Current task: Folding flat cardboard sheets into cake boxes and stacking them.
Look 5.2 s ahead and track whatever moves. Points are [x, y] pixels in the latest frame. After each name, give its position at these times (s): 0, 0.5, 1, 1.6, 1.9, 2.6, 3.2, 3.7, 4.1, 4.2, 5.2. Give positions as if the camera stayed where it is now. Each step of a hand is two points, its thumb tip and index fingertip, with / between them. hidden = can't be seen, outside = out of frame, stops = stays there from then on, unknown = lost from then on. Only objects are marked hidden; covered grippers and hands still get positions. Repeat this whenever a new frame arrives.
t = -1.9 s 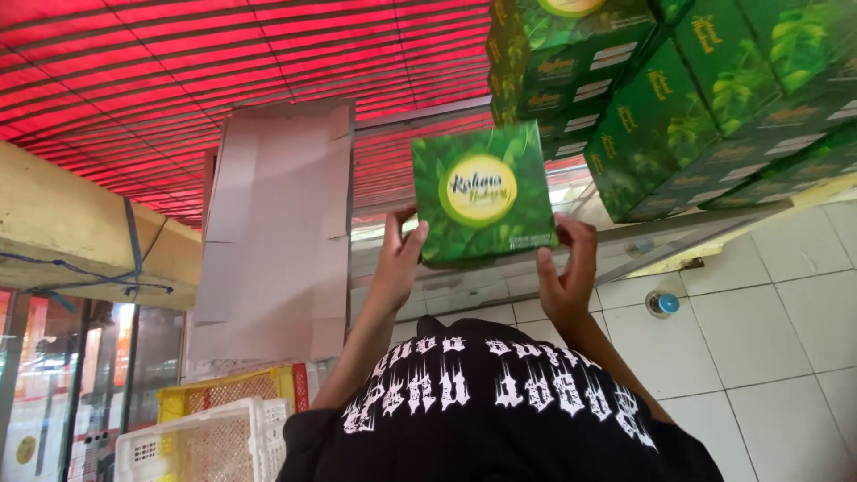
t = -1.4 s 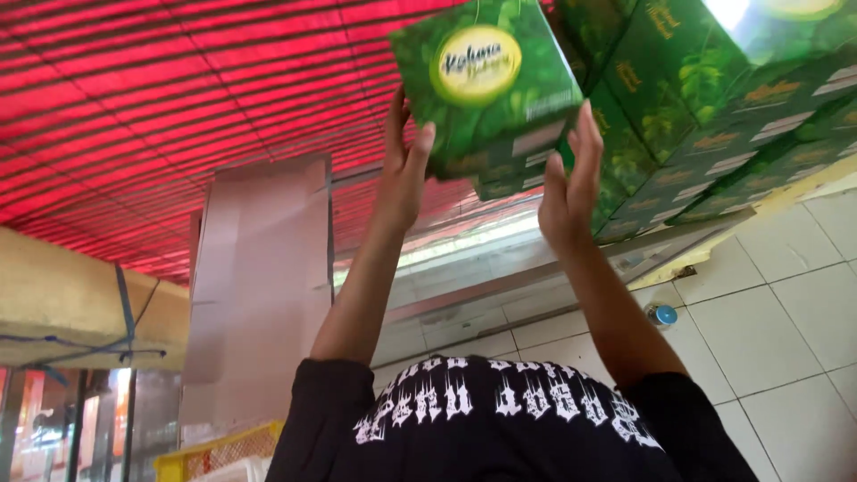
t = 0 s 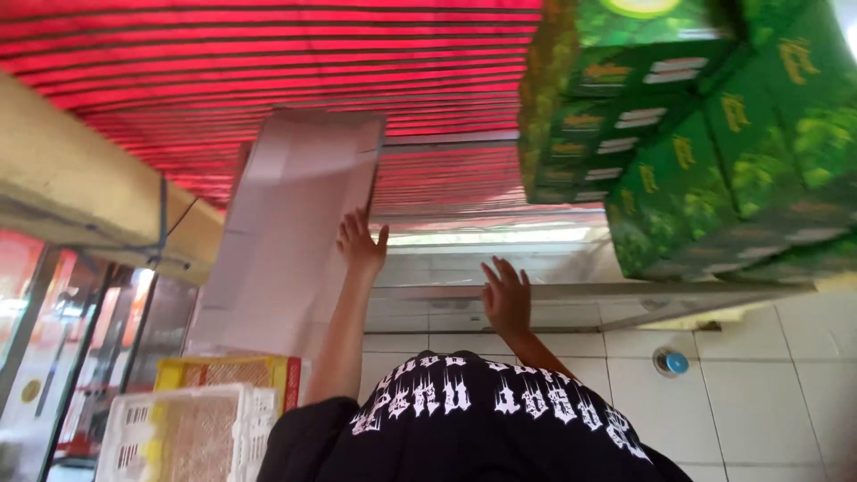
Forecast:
foldable cardboard box sheet, grey inside and green outside: [291, 230] [275, 225] [286, 216] [419, 213] [446, 222] [449, 211] [453, 218] [457, 220] [459, 219] [459, 220] [450, 226]
left hand: [387, 228]/[356, 208] [358, 281]/[338, 260] [331, 264]/[335, 250] [459, 250]/[452, 222] [455, 264]/[444, 234] [474, 324]/[481, 310] [499, 325]/[503, 318] [496, 328]/[493, 324] [483, 309]/[475, 306] [481, 309]/[474, 306] [494, 300]/[487, 297]
right hand: [485, 285]/[485, 263] [459, 280]/[465, 257] [454, 274]/[459, 251] [500, 254]/[486, 246] [534, 279]/[528, 265] [501, 289]/[492, 292] [518, 293]/[511, 296] [519, 295]/[519, 297] [518, 297]/[512, 295] [517, 297]/[510, 297] [506, 304]/[499, 303]

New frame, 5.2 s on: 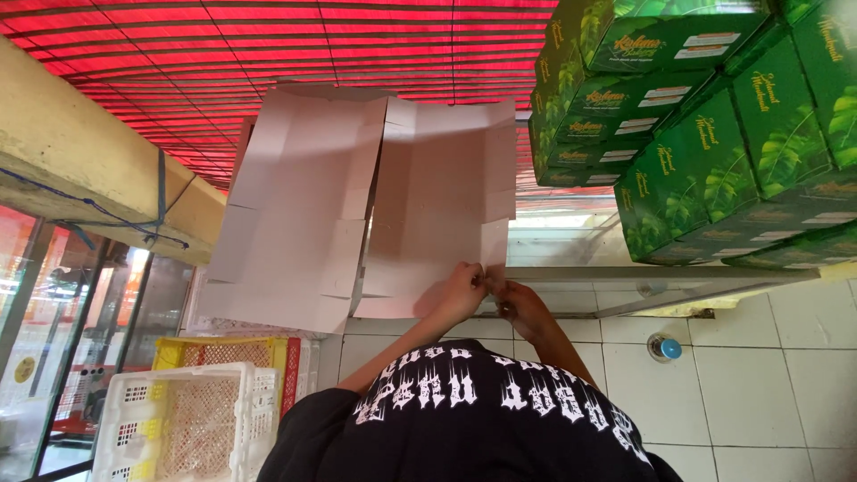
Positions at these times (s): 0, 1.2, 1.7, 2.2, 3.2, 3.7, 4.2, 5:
foldable cardboard box sheet, grey inside and green outside: [439, 208] [443, 204] [450, 200] [453, 204] [454, 206] [456, 199] [454, 202] [459, 193]
left hand: [487, 284]/[480, 281] [486, 298]/[490, 288] [508, 301]/[501, 286] [505, 279]/[507, 274] [506, 294]/[507, 287] [422, 303]/[427, 298] [410, 301]/[406, 295] [415, 282]/[415, 281]
right hand: [499, 287]/[492, 287] [511, 278]/[508, 285] [515, 276]/[509, 282] [513, 274]/[510, 281] [506, 276]/[511, 279] [519, 276]/[524, 281] [505, 280]/[517, 276] [446, 299]/[446, 294]

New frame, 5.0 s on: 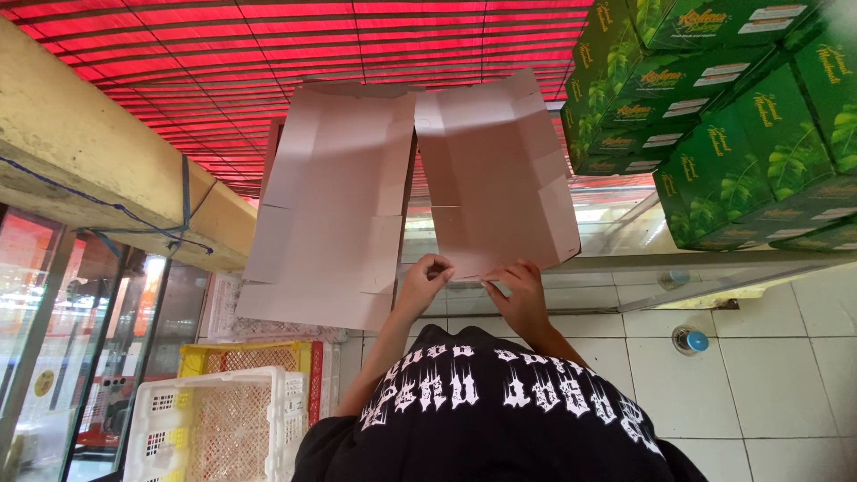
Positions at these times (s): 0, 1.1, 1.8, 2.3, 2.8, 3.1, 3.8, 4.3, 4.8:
left hand: [451, 269]/[449, 269] [455, 281]/[445, 269] [472, 285]/[475, 287] [470, 269]/[477, 275] [474, 267]/[481, 271] [470, 264]/[476, 270] [471, 263]/[475, 275] [461, 262]/[455, 267] [457, 268]/[453, 275]
right hand: [486, 285]/[487, 280] [470, 299]/[473, 295] [483, 282]/[483, 273] [486, 282]/[483, 266] [488, 282]/[485, 265] [487, 284]/[484, 268] [483, 283]/[480, 265] [473, 269]/[475, 274] [460, 277]/[461, 277]

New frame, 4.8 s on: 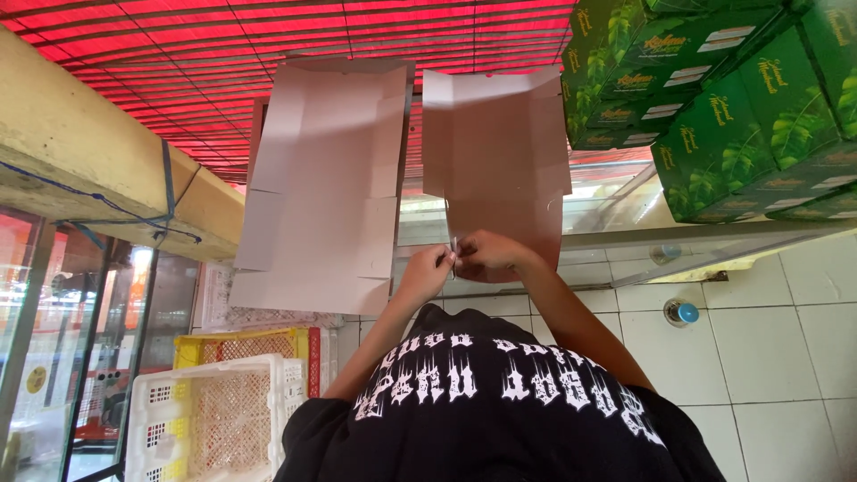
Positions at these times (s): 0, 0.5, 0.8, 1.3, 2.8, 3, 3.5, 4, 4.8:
foldable cardboard box sheet, grey inside and green outside: [494, 171] [497, 171] [499, 179] [490, 172] [487, 183] [477, 179] [464, 208] stops
left hand: [453, 255]/[449, 263] [455, 261]/[441, 263] [455, 235]/[437, 240] [555, 202]/[558, 190] [515, 204]/[520, 185] [513, 218]/[514, 200] [521, 246]/[519, 232] [525, 252]/[517, 221] [513, 233]/[509, 230]
right hand: [457, 264]/[458, 264] [458, 259]/[459, 252] [526, 222]/[526, 214] [538, 237]/[553, 228] [544, 233]/[549, 238] [539, 231]/[538, 237] [530, 228]/[522, 226] stops

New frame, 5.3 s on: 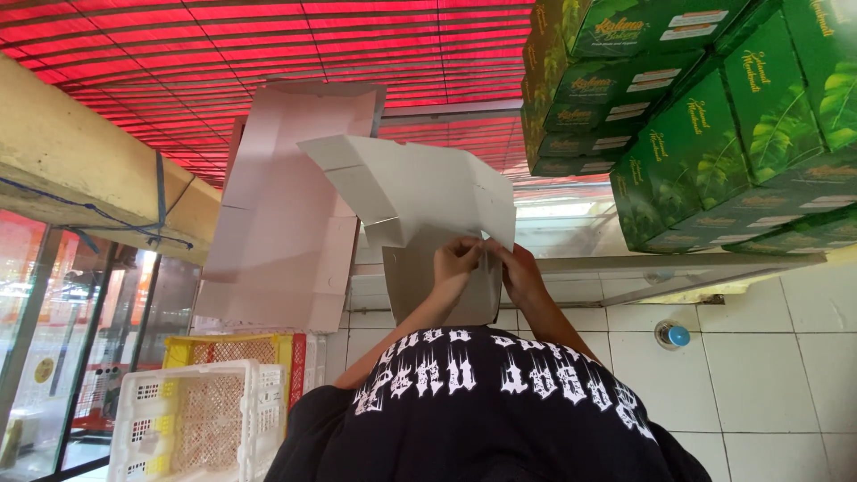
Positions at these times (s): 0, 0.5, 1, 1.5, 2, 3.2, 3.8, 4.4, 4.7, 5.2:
left hand: [482, 243]/[484, 246] [480, 244]/[480, 242] [481, 245]/[484, 243] [482, 247]/[488, 251] [487, 252]/[482, 252] [481, 215]/[487, 200] [437, 200]/[447, 182] [478, 222]/[477, 207] [482, 226]/[480, 205] [489, 231]/[487, 206]
right hand: [496, 244]/[488, 242] [496, 247]/[490, 241] [490, 242]/[485, 242] [492, 252]/[490, 245] [516, 239]/[520, 236] [516, 238]/[520, 236] [531, 221]/[535, 220] [506, 213]/[514, 219] stops

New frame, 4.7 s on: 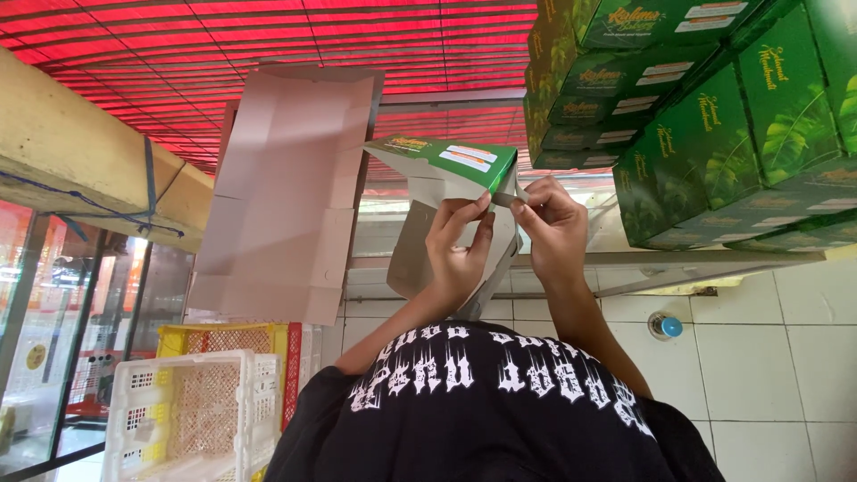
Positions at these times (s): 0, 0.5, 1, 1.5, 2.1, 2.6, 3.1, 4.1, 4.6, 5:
foldable cardboard box sheet, grey inside and green outside: [446, 201] [446, 201] [445, 201] [445, 200] [449, 222] [435, 211] [438, 217] [473, 228] [484, 224] [522, 241]
left hand: [490, 219]/[488, 196] [496, 223]/[495, 198] [496, 225]/[493, 199] [496, 225]/[498, 200] [495, 224]/[495, 209] [496, 221]/[493, 201] [483, 228]/[500, 196] [416, 191]/[417, 179] [414, 200]/[418, 187] [440, 215]/[461, 211]
right hand: [514, 204]/[524, 213] [514, 201]/[522, 208] [514, 201]/[523, 206] [513, 202]/[519, 204] [507, 219]/[517, 214] [503, 221]/[512, 217] [490, 236]/[508, 225] [560, 232]/[575, 222] [578, 206]/[595, 198] [485, 263]/[477, 273]

